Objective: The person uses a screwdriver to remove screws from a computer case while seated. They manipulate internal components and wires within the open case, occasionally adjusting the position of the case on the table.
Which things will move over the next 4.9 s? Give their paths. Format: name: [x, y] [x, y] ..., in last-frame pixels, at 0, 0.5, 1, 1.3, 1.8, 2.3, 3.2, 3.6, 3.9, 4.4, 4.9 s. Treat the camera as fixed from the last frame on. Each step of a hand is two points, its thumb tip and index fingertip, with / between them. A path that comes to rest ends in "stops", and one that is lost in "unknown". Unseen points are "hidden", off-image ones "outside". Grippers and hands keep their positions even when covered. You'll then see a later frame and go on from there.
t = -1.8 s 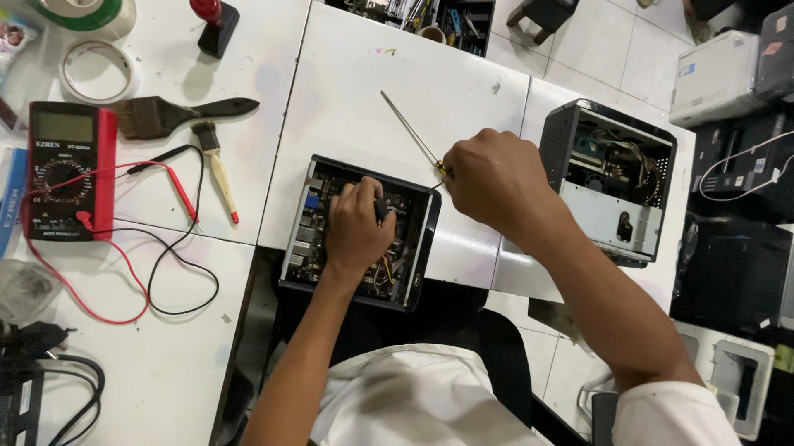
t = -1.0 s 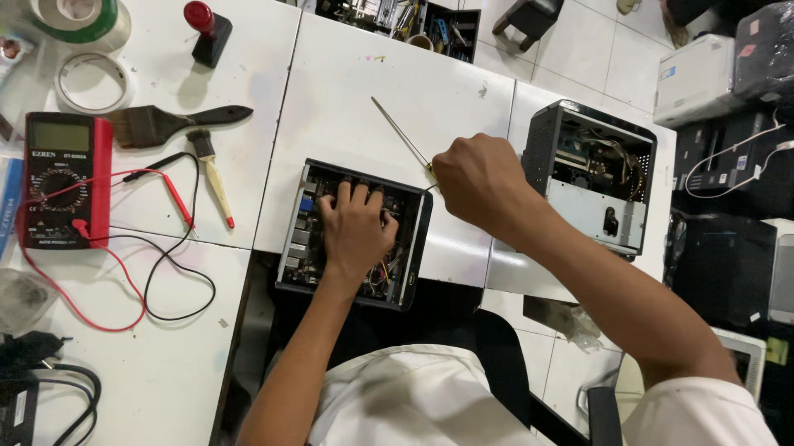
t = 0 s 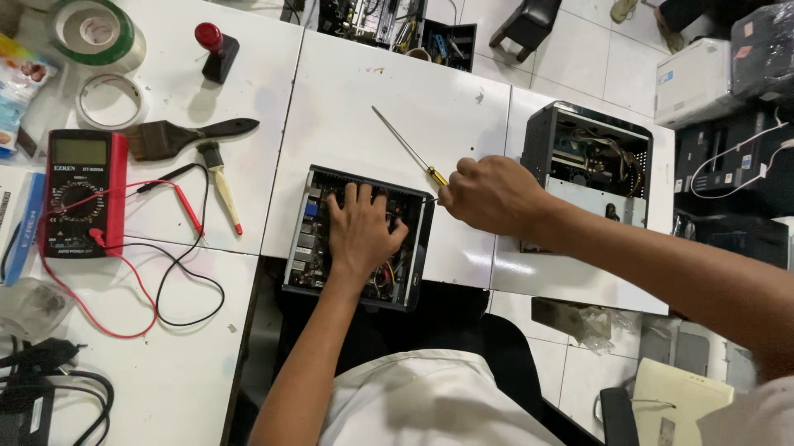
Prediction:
small open black computer case with motherboard: [359, 239] [360, 238] [357, 235] [342, 235] stops
green-handled screwdriver: hidden hidden [434, 125] [393, 154] [393, 172] stops
yellow and black-handled screwdriver: [411, 149] [411, 149] [411, 149] [411, 149] [417, 148] [421, 211] [405, 221] [432, 206] [431, 201] [427, 202] [483, 289]
left hand: [396, 227]/[380, 208] [395, 226]/[380, 209] [387, 214]/[374, 202] [364, 208]/[347, 199] [361, 204]/[344, 196] stops
right hand: [468, 191]/[472, 194] [452, 188]/[472, 201] [453, 128]/[455, 131] [416, 175]/[409, 161] [435, 180]/[441, 170] [435, 236]/[411, 235] [436, 242]/[424, 223] [441, 217]/[435, 210] [440, 210]/[435, 204] [431, 208]/[427, 204] [480, 269]/[482, 285]

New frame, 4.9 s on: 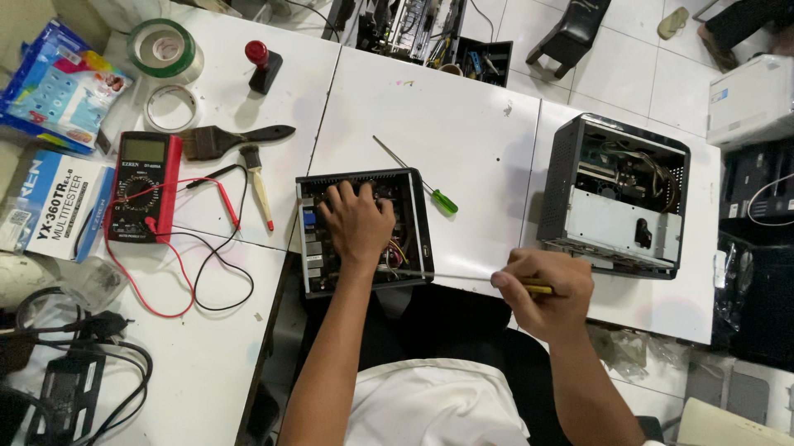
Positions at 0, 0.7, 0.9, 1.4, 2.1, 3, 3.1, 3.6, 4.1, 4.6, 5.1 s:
yellow and black-handled screwdriver: [486, 279] [401, 339] [406, 323] [429, 281] [443, 190] [427, 184] [426, 183] [423, 176] [422, 167] [418, 170] [378, 180]
left hand: [381, 204]/[369, 198] [381, 199]/[368, 187] [383, 198]/[368, 186] [378, 204]/[367, 194] [377, 203]/[369, 195] [378, 204]/[370, 195] [378, 203]/[370, 195] [379, 204]/[370, 195] [380, 204]/[370, 196] [380, 204]/[370, 196] [385, 182]/[390, 171]
right hand: [493, 269]/[495, 285] [420, 348]/[411, 346] [417, 329]/[413, 329] [445, 300]/[447, 286] [431, 177]/[432, 176] [423, 171]/[426, 172] [423, 170]/[425, 172] [422, 165]/[425, 167] [420, 159]/[429, 160] [436, 155]/[448, 167] [387, 156]/[388, 153]

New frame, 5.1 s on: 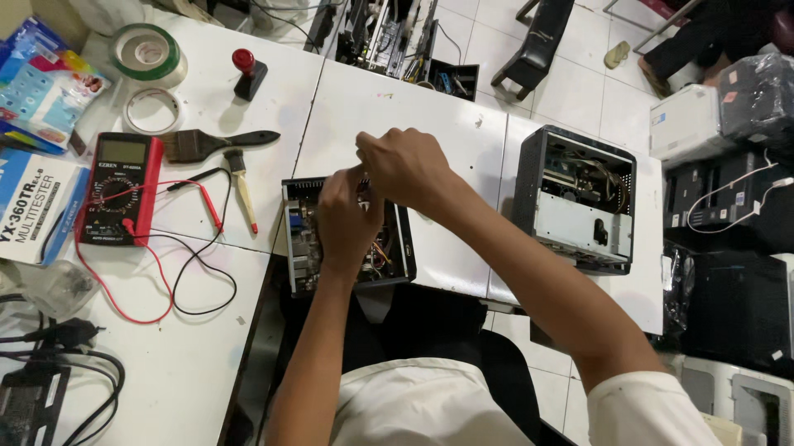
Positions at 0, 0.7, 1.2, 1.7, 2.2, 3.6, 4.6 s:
small open black computer case with motherboard: [349, 233] [352, 234] [352, 234] [358, 229] [356, 228] [370, 237] [371, 240]
yellow and black-handled screwdriver: [368, 173] [408, 162] [409, 161] [383, 161] hidden [406, 170] [427, 187]
left hand: [370, 182]/[374, 172] [406, 138]/[419, 131] [397, 135]/[389, 154] [370, 179]/[356, 170] [410, 168]/[413, 172] [426, 175]/[426, 173] [458, 135]/[432, 169]
right hand: [373, 157]/[373, 155] [412, 119]/[395, 98] [428, 134]/[399, 137] [410, 172]/[396, 175] [423, 181]/[407, 173] [412, 192]/[404, 187] [416, 200]/[410, 185]

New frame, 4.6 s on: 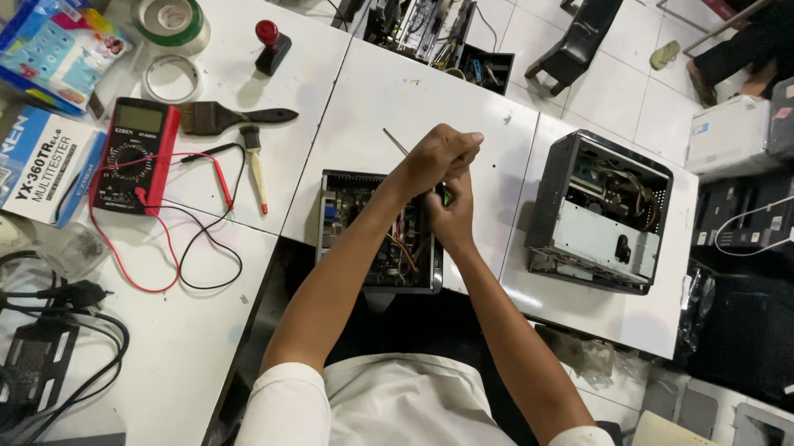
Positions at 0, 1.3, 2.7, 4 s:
yellow and black-handled screwdriver: [444, 183] hidden hidden [455, 168]
left hand: [483, 131]/[451, 165] [476, 148]/[456, 194] [467, 128]/[456, 173] [478, 139]/[450, 176]
right hand: [431, 194]/[427, 178] [431, 181]/[427, 178] [435, 182]/[429, 178] [434, 179]/[424, 196]

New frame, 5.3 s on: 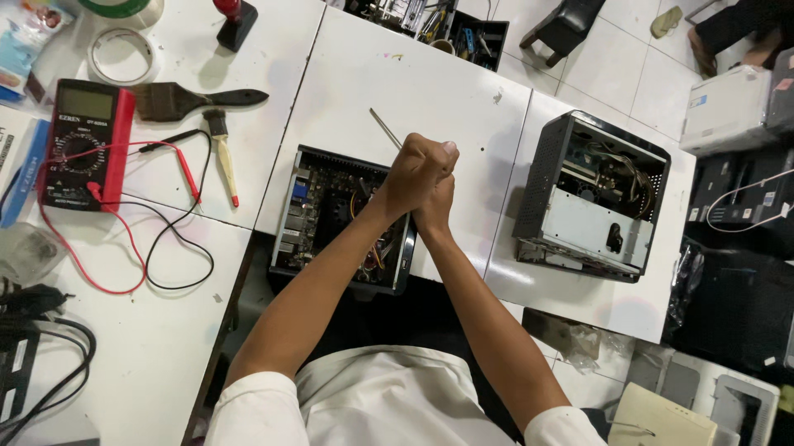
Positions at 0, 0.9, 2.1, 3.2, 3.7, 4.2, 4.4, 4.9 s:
small open black computer case with motherboard: [349, 221] [352, 219] [348, 213] [342, 209] [346, 210] [341, 209] [341, 204] [343, 203]
left hand: [453, 138]/[423, 179] [462, 144]/[433, 181] [409, 131]/[416, 175] [408, 119]/[394, 167] [447, 134]/[435, 183] [394, 124]/[413, 158] [399, 118]/[417, 154] [411, 125]/[399, 165]
right hand: [417, 167]/[419, 191] [424, 167]/[413, 183] [424, 168]/[411, 170] [425, 166]/[412, 172] [423, 171]/[413, 180] [415, 172]/[410, 170] [423, 173]/[412, 168] [428, 174]/[416, 166]

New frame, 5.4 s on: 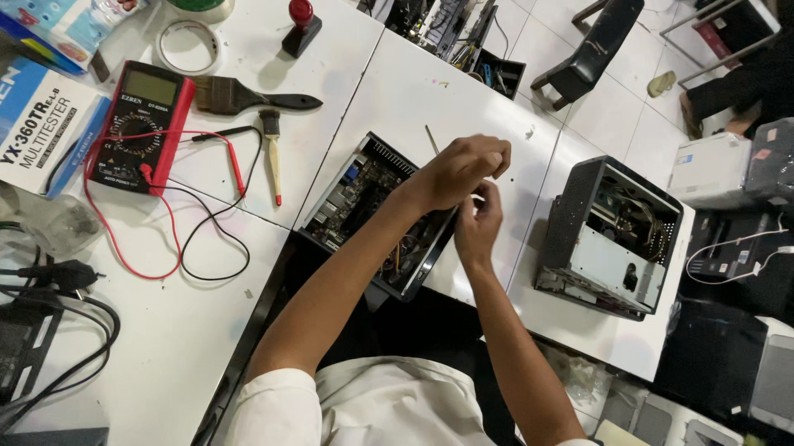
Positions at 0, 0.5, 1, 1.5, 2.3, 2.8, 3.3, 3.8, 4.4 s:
yellow and black-handled screwdriver: [475, 192] [493, 184] [469, 201] [466, 194] [464, 163] [458, 159] [458, 161] [478, 145] [517, 238]
left hand: [503, 154]/[495, 177] [505, 203]/[496, 141] [376, 287]/[422, 196] [381, 271]/[410, 203] [410, 255]/[407, 192] [411, 255]/[407, 193] [408, 258]/[406, 197] [402, 256]/[406, 195] [419, 265]/[420, 184]
right hand: [464, 194]/[465, 182] [496, 190]/[492, 167] [495, 202]/[490, 201] [495, 194]/[491, 193] [491, 154]/[497, 174] [481, 144]/[490, 153] [465, 140]/[486, 157] [495, 152]/[501, 147] [527, 239]/[534, 234]

